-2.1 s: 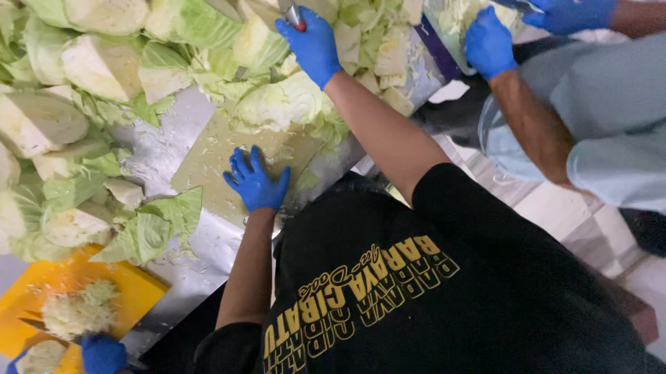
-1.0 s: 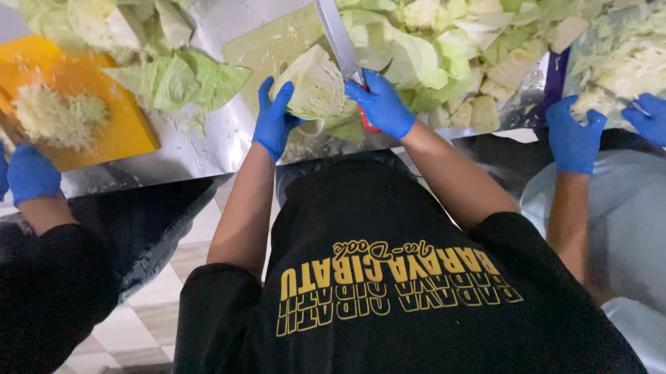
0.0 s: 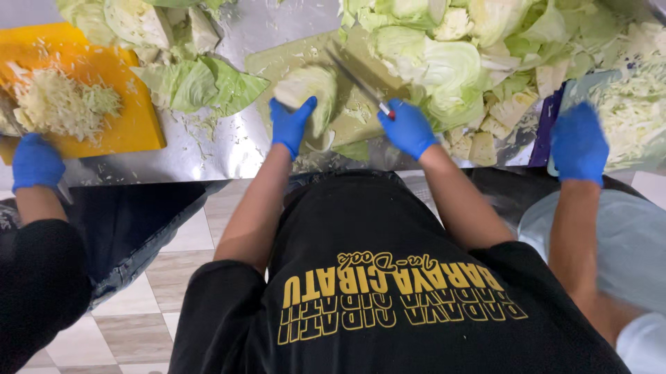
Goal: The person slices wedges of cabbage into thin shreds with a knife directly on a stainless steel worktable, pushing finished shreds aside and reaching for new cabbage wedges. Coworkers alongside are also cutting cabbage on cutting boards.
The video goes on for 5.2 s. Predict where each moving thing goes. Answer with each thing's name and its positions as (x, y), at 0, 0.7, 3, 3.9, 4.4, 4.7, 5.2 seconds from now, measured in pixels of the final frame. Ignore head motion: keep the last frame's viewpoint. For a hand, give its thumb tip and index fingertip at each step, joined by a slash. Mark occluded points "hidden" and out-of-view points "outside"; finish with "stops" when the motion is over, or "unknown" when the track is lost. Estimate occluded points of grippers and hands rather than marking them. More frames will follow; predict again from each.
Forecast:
red-handled knife: (358, 82) (368, 91) hidden outside (447, 41) (446, 71) (382, 116)
cabbage wedge: (309, 93) (331, 79) (323, 114) (322, 112) (324, 112) (335, 114) (365, 117)
rounded leafy cabbage piece: (442, 68) (442, 68) hidden outside hidden hidden hidden
left hand: (319, 96)/(289, 85) (341, 91)/(304, 52) (292, 102)/(312, 88) (293, 101)/(309, 87) (298, 104)/(308, 93) (317, 111)/(300, 95) (372, 118)/(333, 82)
right hand: (375, 110)/(385, 111) (390, 131)/(397, 123) (543, 60)/(557, 66) outside unknown

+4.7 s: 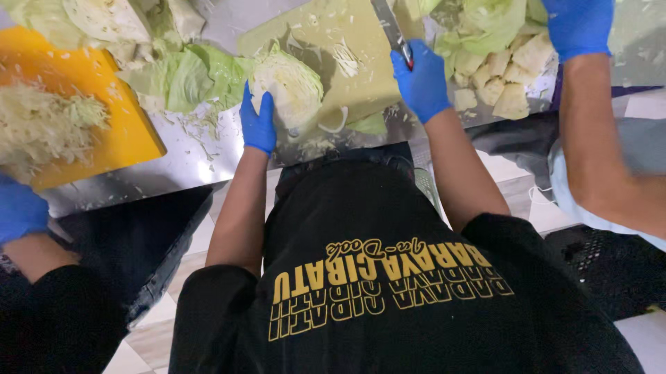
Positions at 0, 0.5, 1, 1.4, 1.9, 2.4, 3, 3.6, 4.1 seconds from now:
red-handled knife: (389, 27) (334, 85) (333, 80) (328, 80) (327, 76) (328, 76) (328, 78) (322, 78) (321, 85)
cabbage wedge: (286, 90) (316, 89) (315, 81) (311, 86) (306, 83) (308, 81) (309, 84) (305, 92) (304, 102)
left hand: (266, 91)/(247, 76) (323, 89)/(276, 58) (329, 84)/(273, 57) (320, 84)/(271, 66) (316, 82)/(272, 65) (317, 82)/(272, 65) (318, 80)/(269, 67) (306, 75)/(278, 60) (302, 83)/(280, 76)
right hand: (393, 59)/(402, 45) (364, 133)/(369, 125) (350, 126)/(355, 114) (350, 128)/(353, 117) (345, 120)/(347, 106) (345, 122)/(349, 113) (344, 129)/(350, 114) stops

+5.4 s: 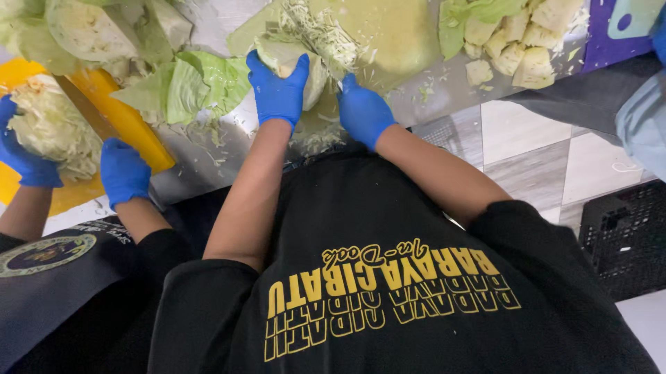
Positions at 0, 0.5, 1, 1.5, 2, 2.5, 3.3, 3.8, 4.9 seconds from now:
red-handled knife: (322, 51) (319, 57) (315, 52) (316, 57) (315, 53) (312, 74) (337, 30) (361, 24) outside
cabbage wedge: (292, 66) (287, 68) (290, 66) (292, 67) (290, 65) (285, 74) (261, 72) (283, 47) (284, 35)
left hand: (307, 61)/(253, 49) (290, 64)/(247, 52) (288, 62)/(260, 49) (288, 62)/(263, 47) (288, 61)/(257, 44) (262, 58)/(255, 50) (227, 60)/(259, 45) (234, 58)/(262, 26) (234, 54)/(256, 16)
right hand: (343, 98)/(348, 86) (341, 97)/(345, 89) (340, 92)/(345, 79) (339, 95)/(343, 85) (344, 95)/(348, 76) (341, 110)/(348, 97) (338, 71)/(353, 64) (340, 54)/(346, 44) (339, 49)/(351, 16)

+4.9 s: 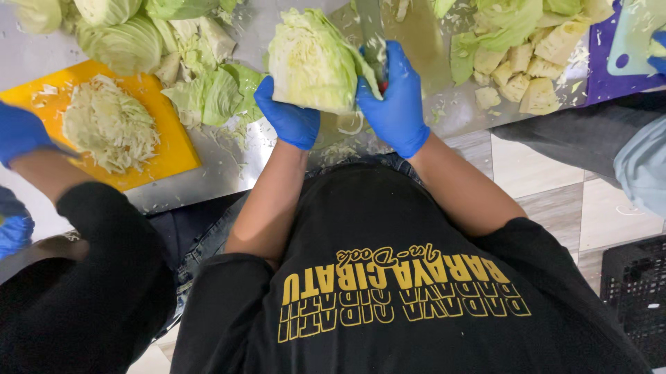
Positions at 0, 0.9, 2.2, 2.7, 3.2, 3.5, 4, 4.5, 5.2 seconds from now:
red-handled knife: (373, 36) (442, 112) (360, 70) (355, 54) (348, 90) (341, 106) (338, 89) (341, 96) (335, 85)
cabbage wedge: (312, 64) (335, 79) (273, 92) (317, 74) (327, 101) (323, 109) (328, 105) (325, 105) (321, 103)
large outer cabbage leaves: (364, 71) (417, 60) (482, 26) stops
left hand: (266, 79)/(288, 50) (306, 88)/(335, 74) (296, 114)/(240, 73) (339, 97)/(291, 50) (331, 99)/(297, 75) (328, 98)/(290, 91) (346, 109)/(293, 90) (340, 110)/(287, 91) (324, 108)/(297, 83)
right hand: (361, 78)/(373, 50) (430, 76)/(428, 55) (377, 108)/(384, 99) (368, 87)/(375, 75) (377, 121)/(381, 114) (375, 135)/(377, 130) (371, 137)/(377, 126) (368, 130)/(367, 118) (364, 122)/(365, 113)

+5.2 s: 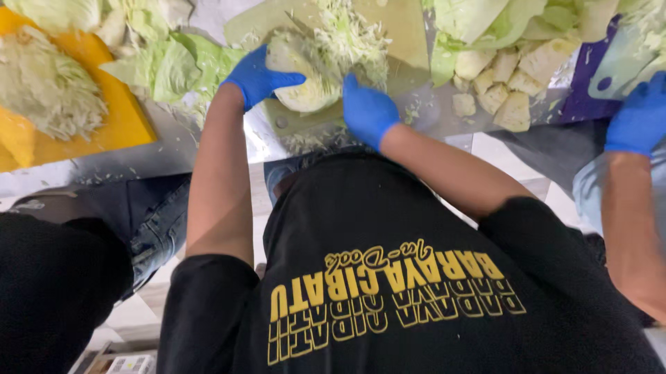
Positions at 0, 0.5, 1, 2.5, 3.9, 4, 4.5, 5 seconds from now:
red-handled knife: (321, 52) (315, 54) (325, 54) (315, 60) (316, 65) (313, 65) (307, 61) (304, 60)
cabbage wedge: (302, 73) (300, 74) (305, 75) (285, 67) (287, 68) (285, 70) stops
left hand: (304, 81)/(278, 45) (304, 85)/(272, 43) (317, 95)/(267, 54) (308, 76)/(263, 52) (293, 76)/(271, 56) (294, 77)/(271, 53) (293, 87)/(266, 58) (289, 82)/(269, 58)
right hand: (347, 99)/(350, 87) (346, 94)/(345, 79) (354, 94)/(357, 83) (345, 103)/(349, 95) (345, 105)/(349, 91) (345, 104)/(350, 92) (335, 110)/(341, 92) (333, 100)/(339, 89)

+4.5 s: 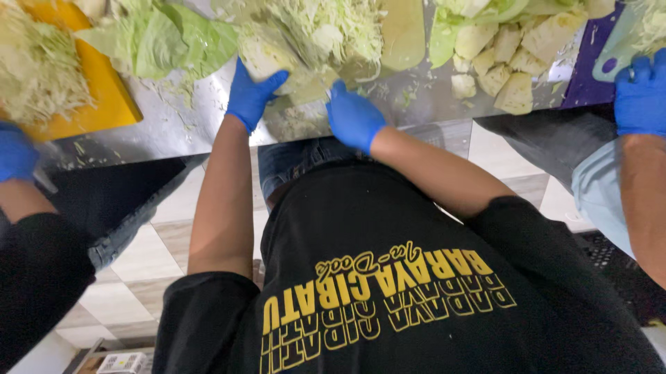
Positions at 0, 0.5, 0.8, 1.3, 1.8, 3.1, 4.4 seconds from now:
red-handled knife: (302, 50) (299, 49) (318, 51) (320, 58) (266, 56) (336, 66) outside
cabbage wedge: (273, 58) (274, 57) (276, 53) (269, 68) (210, 82) (225, 65) (283, 74)
small green cabbage leaf scrap: hidden hidden hidden (297, 47) (281, 47) (282, 43) hidden
left hand: (287, 77)/(259, 46) (283, 71)/(262, 46) (284, 69)/(238, 33) (278, 88)/(233, 57) (187, 82)/(214, 63) (186, 64)/(227, 44) (280, 69)/(257, 51)
right hand: (331, 102)/(337, 84) (329, 92)/(336, 80) (356, 96)/(364, 84) (350, 96)/(362, 91) (310, 84)/(313, 56) (364, 93)/(373, 90) (359, 4)/outside

